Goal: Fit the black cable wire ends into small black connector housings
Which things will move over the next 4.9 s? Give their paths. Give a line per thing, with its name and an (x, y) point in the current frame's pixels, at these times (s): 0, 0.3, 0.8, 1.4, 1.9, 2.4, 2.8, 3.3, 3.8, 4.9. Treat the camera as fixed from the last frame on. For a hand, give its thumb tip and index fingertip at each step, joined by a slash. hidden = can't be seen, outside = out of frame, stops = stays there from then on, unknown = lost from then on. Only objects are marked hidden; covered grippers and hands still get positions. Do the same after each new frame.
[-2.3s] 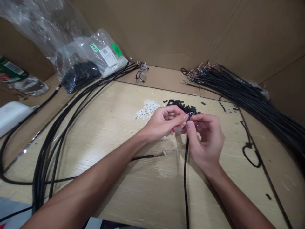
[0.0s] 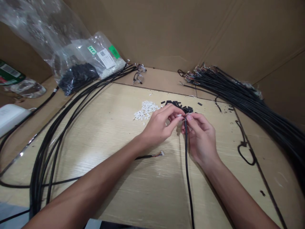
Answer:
black cable with colored wire ends: (186, 159) (186, 159) (187, 159) (186, 159) (188, 159) (186, 159) (189, 159) (189, 160) (192, 160) (200, 160)
left hand: (182, 118)/(184, 119) (180, 116)/(183, 118) (182, 118)/(186, 119) (181, 117)/(183, 119) (181, 115)/(186, 114) (183, 116)/(184, 116) (183, 117)/(187, 117) (184, 117)/(183, 119) (185, 119)/(184, 119) (184, 121)/(189, 123)
right hand: (186, 115)/(187, 117) (185, 115)/(186, 116) (186, 114)/(187, 117) (183, 116)/(183, 118) (185, 114)/(184, 118) (179, 118)/(181, 121) (182, 117)/(182, 120) (183, 116)/(184, 121) (187, 113)/(186, 122) (186, 117)/(187, 122)

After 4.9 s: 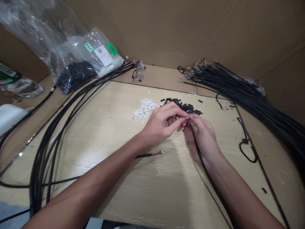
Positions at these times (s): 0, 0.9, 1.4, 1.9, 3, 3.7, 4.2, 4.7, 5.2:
left hand: (184, 119)/(189, 121) (185, 119)/(184, 117) (185, 119)/(185, 118) (185, 118)/(185, 118) (187, 119)/(184, 118) (183, 119)/(185, 120) (186, 118)/(185, 118) stops
right hand: (186, 115)/(187, 120) (182, 118)/(183, 122) (182, 118)/(183, 122) (182, 118)/(182, 121) (181, 120)/(180, 124) (182, 119)/(182, 122) (183, 119)/(181, 120) (180, 116)/(181, 122) (181, 118)/(182, 118)

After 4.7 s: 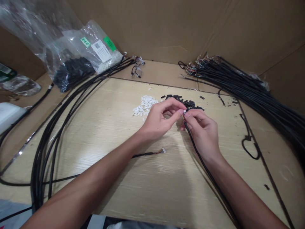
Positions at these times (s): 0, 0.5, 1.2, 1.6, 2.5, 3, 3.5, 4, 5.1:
left hand: (184, 112)/(185, 112) (185, 113)/(186, 113) (186, 114)/(187, 115) (184, 112)/(186, 112) (185, 113)/(181, 113) (185, 112)/(181, 112) (184, 113)/(181, 113) (183, 113)/(181, 113) (190, 115)/(181, 114)

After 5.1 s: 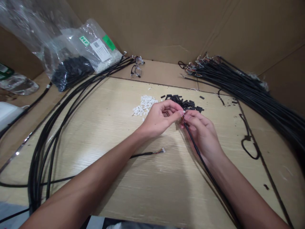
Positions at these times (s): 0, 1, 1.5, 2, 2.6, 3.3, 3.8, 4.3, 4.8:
left hand: (190, 115)/(182, 114) (190, 114)/(182, 112) (186, 113)/(183, 113) (184, 113)/(181, 118) (184, 113)/(182, 118) (197, 113)/(181, 118) (194, 110)/(179, 114) (189, 109)/(180, 114) (191, 110)/(180, 115)

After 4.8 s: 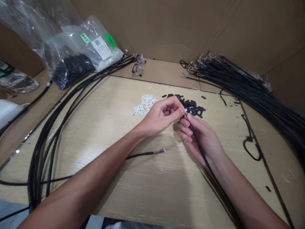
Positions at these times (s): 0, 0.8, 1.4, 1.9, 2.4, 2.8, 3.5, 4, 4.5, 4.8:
black cable with colored wire ends: (203, 153) (198, 157) (199, 159) (199, 158) (199, 154) (201, 155) (204, 157) stops
left hand: (194, 110)/(182, 114) (188, 113)/(181, 116) (186, 115)/(181, 118) (187, 116)/(180, 120) (195, 110)/(184, 115) (190, 115)/(189, 113) (188, 113)/(187, 116) (186, 112)/(187, 115) (187, 114)/(190, 118) (186, 115)/(190, 119)
right hand: (184, 112)/(185, 119) (185, 117)/(187, 119) (188, 120)/(186, 121) (186, 120)/(186, 120) (186, 110)/(185, 122) (184, 113)/(184, 118) (186, 110)/(186, 118) stops

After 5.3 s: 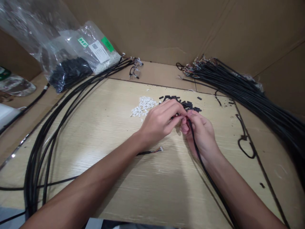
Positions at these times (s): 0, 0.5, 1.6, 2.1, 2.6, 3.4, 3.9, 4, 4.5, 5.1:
black cable with colored wire ends: (199, 156) (201, 154) (199, 154) (198, 153) (196, 153) (194, 154) stops
left hand: (183, 116)/(185, 119) (186, 116)/(184, 113) (186, 112)/(182, 111) stops
right hand: (183, 110)/(186, 117) (184, 110)/(186, 117) (184, 111)/(186, 118) (183, 112)/(186, 117) (179, 113)/(184, 119) (182, 116)/(185, 118) (184, 119)/(184, 120) (184, 118)/(184, 121) (181, 116)/(183, 119) (183, 118)/(183, 118)

